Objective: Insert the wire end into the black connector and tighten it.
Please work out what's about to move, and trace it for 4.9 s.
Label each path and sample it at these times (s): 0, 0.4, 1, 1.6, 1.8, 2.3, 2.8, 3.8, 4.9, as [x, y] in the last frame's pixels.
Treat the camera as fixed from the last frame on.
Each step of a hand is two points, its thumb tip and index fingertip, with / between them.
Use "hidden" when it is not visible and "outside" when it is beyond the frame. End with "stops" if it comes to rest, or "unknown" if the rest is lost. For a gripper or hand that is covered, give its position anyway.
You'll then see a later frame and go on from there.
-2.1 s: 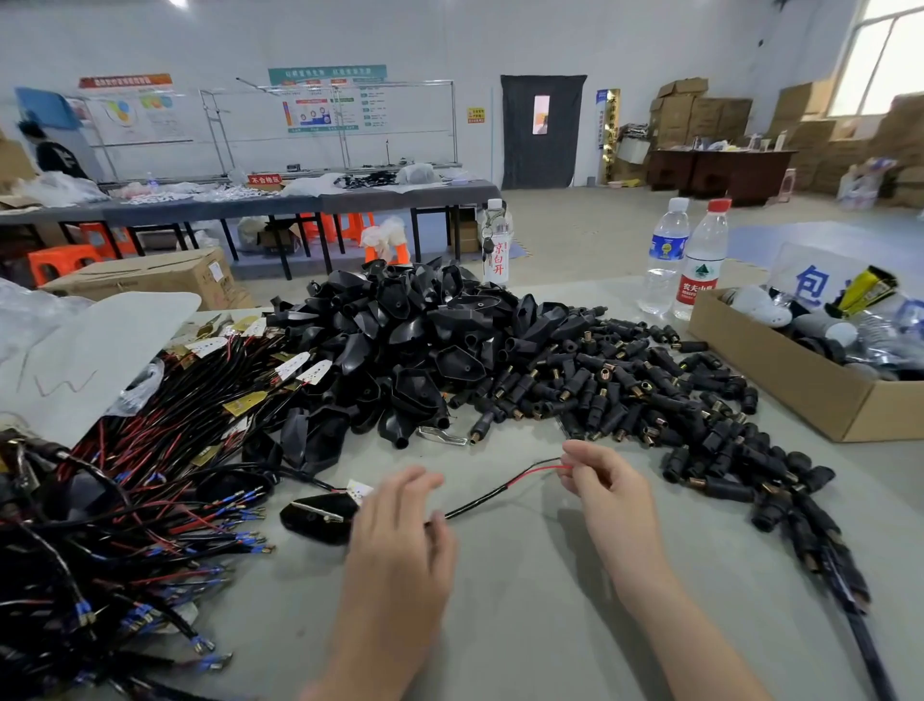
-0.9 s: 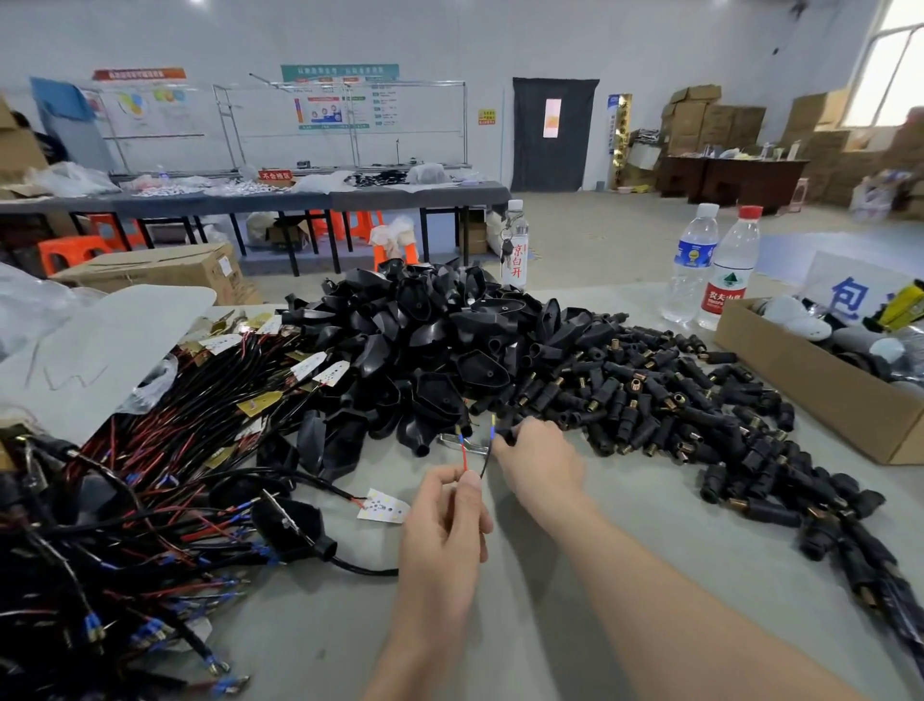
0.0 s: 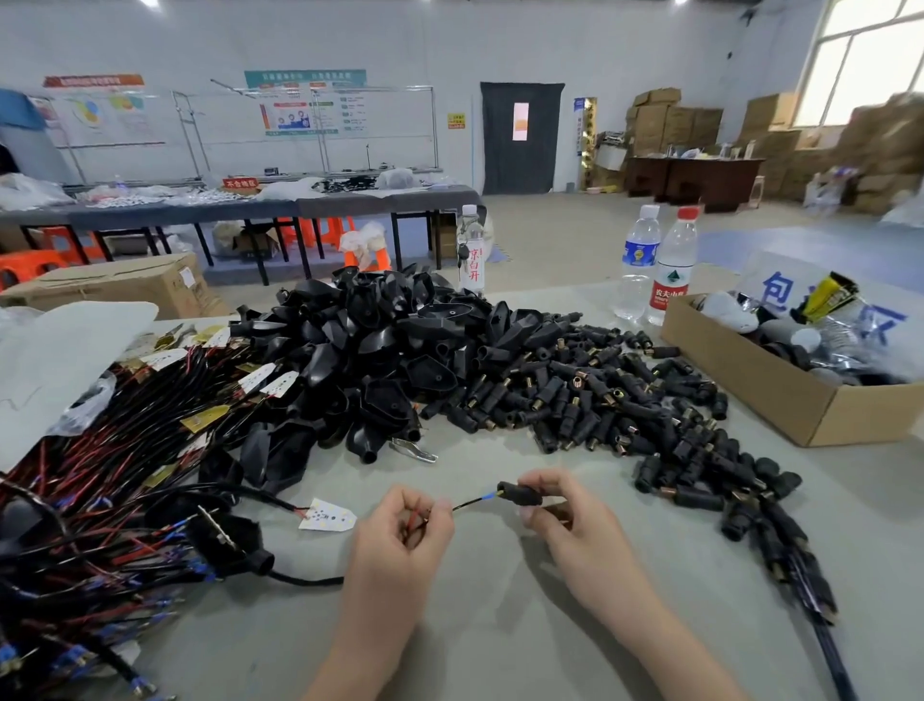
black lamp housing with wire: [228, 543] [230, 542] [230, 543] [231, 543] [238, 549] [239, 547] [249, 536] [259, 536] [260, 535]
black cylindrical connector: [520, 494] [522, 497] [495, 509] [491, 510] [506, 503] [502, 514] [510, 513] [517, 504] [516, 502]
left hand: [444, 503]/[430, 532] [446, 505]/[430, 535] [458, 515]/[462, 522] [459, 505]/[460, 499] [438, 498]/[460, 508] [407, 483]/[439, 476] [443, 487]/[456, 512] [452, 509]/[434, 542] [473, 510]/[458, 535]
right hand: [528, 510]/[516, 484] [531, 511]/[519, 482] [524, 506]/[506, 484] [523, 503]/[514, 492] [542, 493]/[533, 481] [537, 500]/[524, 486] [549, 496]/[533, 483] [555, 491]/[541, 477] [559, 486]/[542, 475]

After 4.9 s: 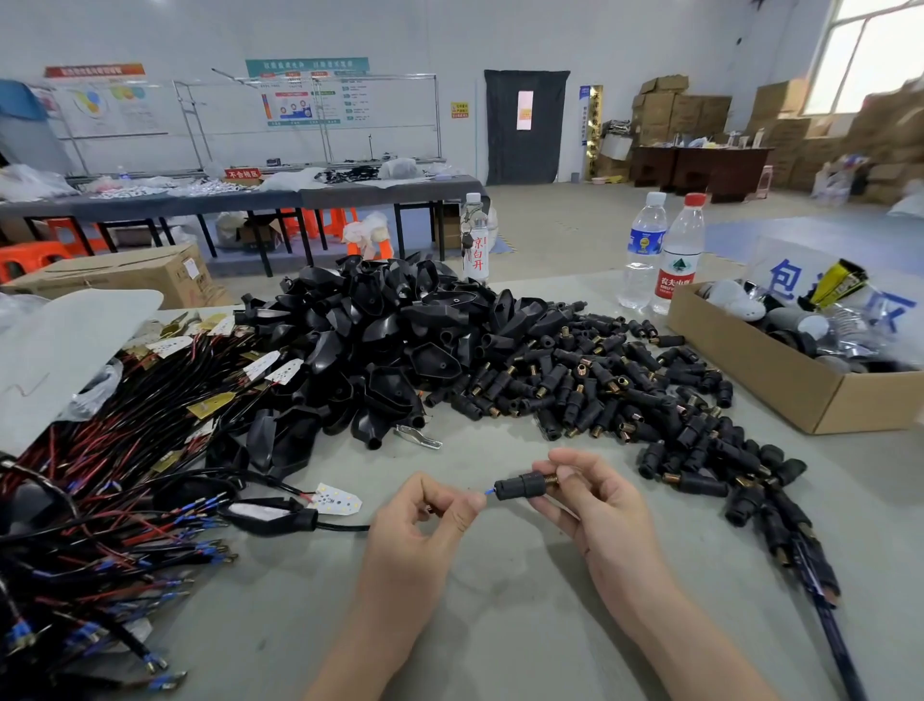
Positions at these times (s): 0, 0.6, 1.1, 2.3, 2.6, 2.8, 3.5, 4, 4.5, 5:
black lamp housing with wire: [267, 516] [261, 514] [256, 515] [257, 518] [256, 518] [255, 519] [279, 523] [282, 526] [306, 525] [300, 524]
black cylindrical connector: [520, 487] [504, 496] [494, 496] [505, 486] [505, 491] [506, 494] [496, 501] [498, 493] [526, 476] [521, 481]
left hand: [478, 493]/[463, 518] [459, 483]/[459, 505] [464, 485]/[460, 506] [462, 492]/[462, 493] [470, 493]/[467, 505] [469, 498]/[472, 514] [491, 515]/[492, 504] [484, 505]/[487, 492] [466, 502]/[468, 500] [454, 494]/[459, 491]
right hand: [563, 472]/[546, 460] [543, 479]/[530, 466] [530, 485]/[518, 470] [541, 474]/[527, 462] [536, 479]/[530, 464] [539, 476]/[531, 460] [563, 459]/[555, 452] [531, 469]/[509, 461] [561, 457]/[536, 459] [552, 461]/[528, 480]

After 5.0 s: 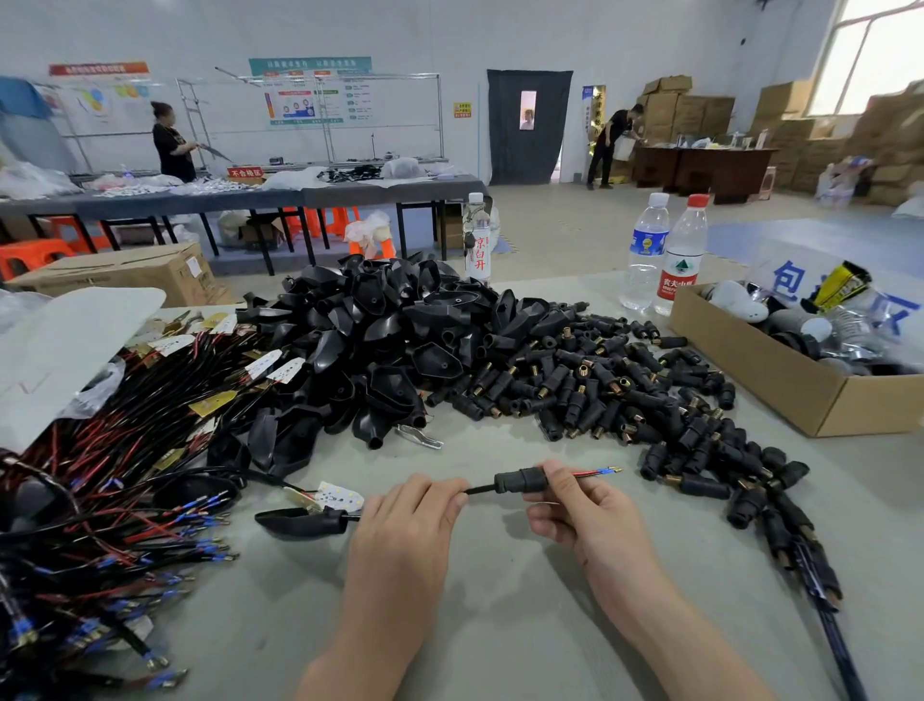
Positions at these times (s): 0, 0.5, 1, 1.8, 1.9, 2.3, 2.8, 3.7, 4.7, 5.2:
black lamp housing with wire: [300, 523] [307, 529] [330, 524] [342, 524] [355, 520] [353, 533] [449, 518] [445, 509] stops
black cylindrical connector: [521, 481] [505, 492] [529, 487] [476, 499] [487, 502] [475, 501] [508, 497] [518, 485] [499, 495] [500, 489]
left hand: [454, 494]/[459, 491] [471, 504]/[467, 484] [470, 512]/[470, 498] [456, 504]/[451, 504] [466, 510]/[464, 505] [450, 504]/[443, 509] [469, 511]/[461, 485] [468, 519]/[470, 489] [469, 514]/[459, 502] [469, 511]/[465, 502]
right hand: [553, 461]/[528, 481] [537, 472]/[519, 482] [573, 454]/[564, 463] [558, 460]/[541, 456] [509, 492]/[500, 484] [579, 453]/[559, 457] [530, 477]/[522, 479] [542, 486]/[536, 454] [526, 483]/[513, 472] [565, 455]/[549, 461]

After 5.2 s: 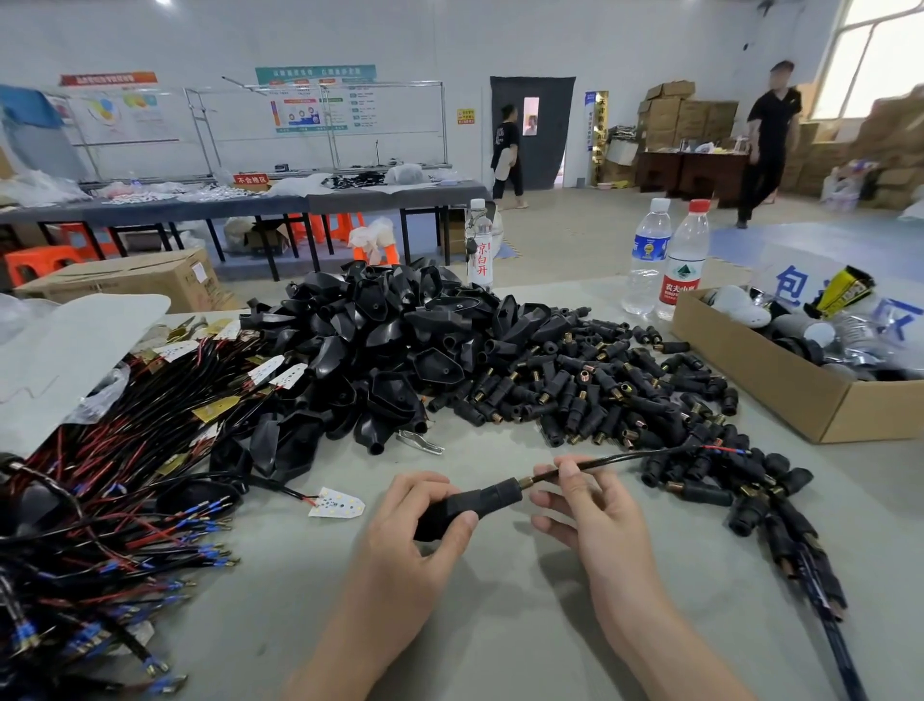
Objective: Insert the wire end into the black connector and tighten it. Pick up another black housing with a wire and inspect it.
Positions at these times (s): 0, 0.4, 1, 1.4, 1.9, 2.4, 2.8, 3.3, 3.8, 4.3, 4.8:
black lamp housing with wire: [442, 516] [446, 512] [439, 535] [260, 600] outside hidden hidden hidden hidden hidden hidden
black cylindrical connector: [500, 496] [503, 498] [487, 524] [321, 580] hidden hidden hidden hidden hidden hidden hidden
red-black wire with LED board: hidden hidden hidden hidden hidden hidden hidden [228, 390] [341, 463] [357, 515] [342, 519]
left hand: [469, 517]/[465, 508] [471, 518]/[471, 506] [467, 538]/[460, 522] [284, 611]/[281, 572] outside [239, 557]/[255, 524] [213, 448]/[213, 431] [222, 384]/[225, 379] [300, 408]/[306, 413] [334, 476]/[327, 453] [325, 467]/[330, 467]
right hand: [565, 462]/[549, 468] [589, 456]/[575, 464] [546, 507]/[552, 491] [397, 548]/[407, 538] [108, 571]/[98, 525] [449, 547]/[440, 518] [468, 471]/[461, 458] [486, 460]/[474, 448] [458, 471]/[436, 467] [442, 480]/[417, 477] [356, 553]/[333, 528]

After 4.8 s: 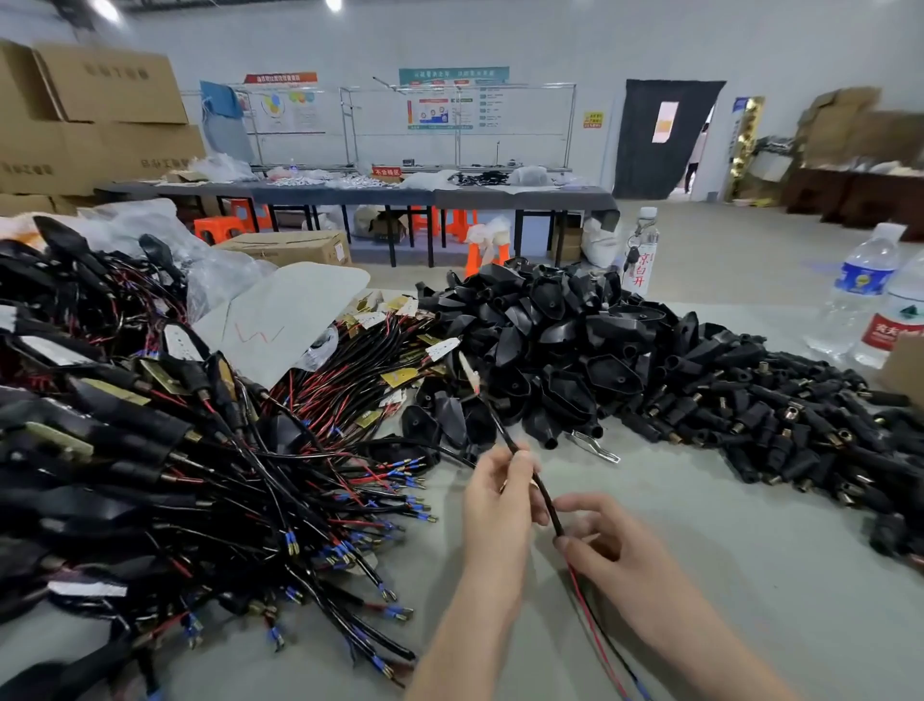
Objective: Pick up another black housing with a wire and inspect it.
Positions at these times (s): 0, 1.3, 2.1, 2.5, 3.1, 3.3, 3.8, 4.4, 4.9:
red-black wire with LED board: [549, 506] [524, 491] [545, 458] [547, 460] [530, 473] [518, 464] [524, 472] [519, 471] [549, 528]
black lamp housing shell: hidden [608, 426] [726, 562] [710, 572] [683, 535] [678, 542] [687, 536] [713, 519] [681, 535]
left hand: [529, 452]/[537, 453] [472, 444]/[483, 431] [492, 441]/[506, 436] [511, 448]/[514, 436] [608, 503]/[614, 505] [578, 473]/[582, 478] [582, 477]/[592, 478] [581, 471]/[586, 481] [668, 523]/[653, 520]
right hand: [557, 541]/[551, 513] [642, 431]/[637, 421] [668, 510]/[673, 499] [650, 553]/[647, 514] [636, 539]/[643, 506] [637, 543]/[647, 535] [642, 536]/[652, 516] [689, 513]/[677, 495] [744, 497]/[700, 505]

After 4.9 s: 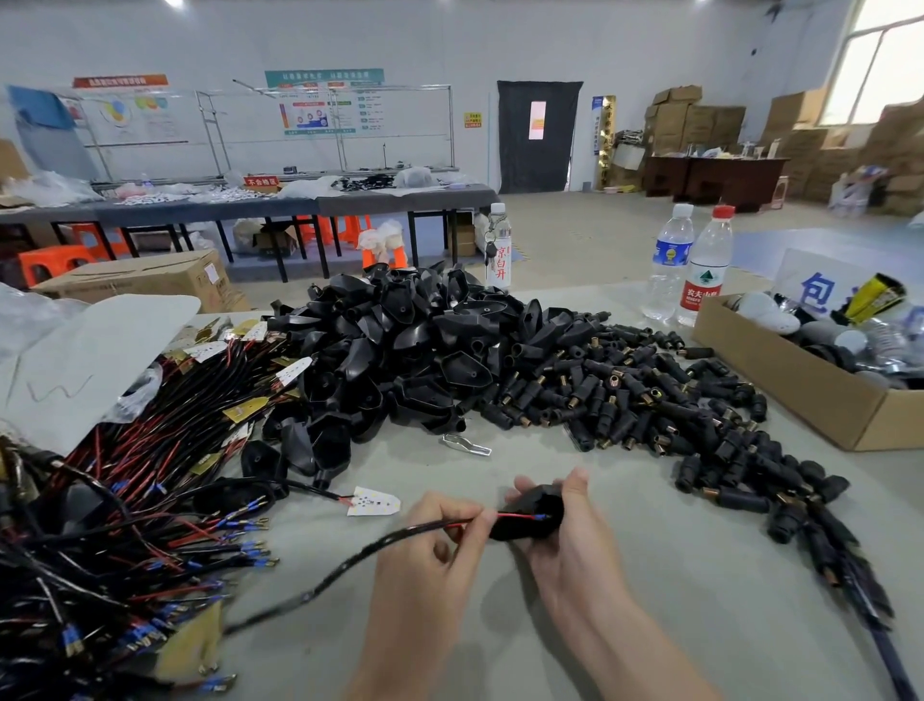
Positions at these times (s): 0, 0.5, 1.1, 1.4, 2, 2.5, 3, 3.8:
red-black wire with LED board: [372, 548] [366, 563] [362, 554] [371, 560] [402, 565] [406, 553] [496, 453] [545, 481]
black lamp housing shell: [523, 516] [489, 497] [483, 495] [474, 502] [460, 527] [458, 516] [401, 478] [444, 490]
left hand: [488, 514]/[477, 514] [467, 503]/[465, 508] [460, 499]/[463, 503] [475, 508]/[477, 517] [488, 528]/[471, 492] [488, 539]/[466, 482] [413, 475]/[418, 473] [459, 499]/[449, 474]
right hand: [570, 468]/[537, 484] [529, 478]/[498, 474] [509, 477]/[480, 463] [501, 474]/[451, 478] [534, 470]/[505, 481] [555, 469]/[527, 483] [620, 456]/[588, 465] [511, 482]/[498, 479]

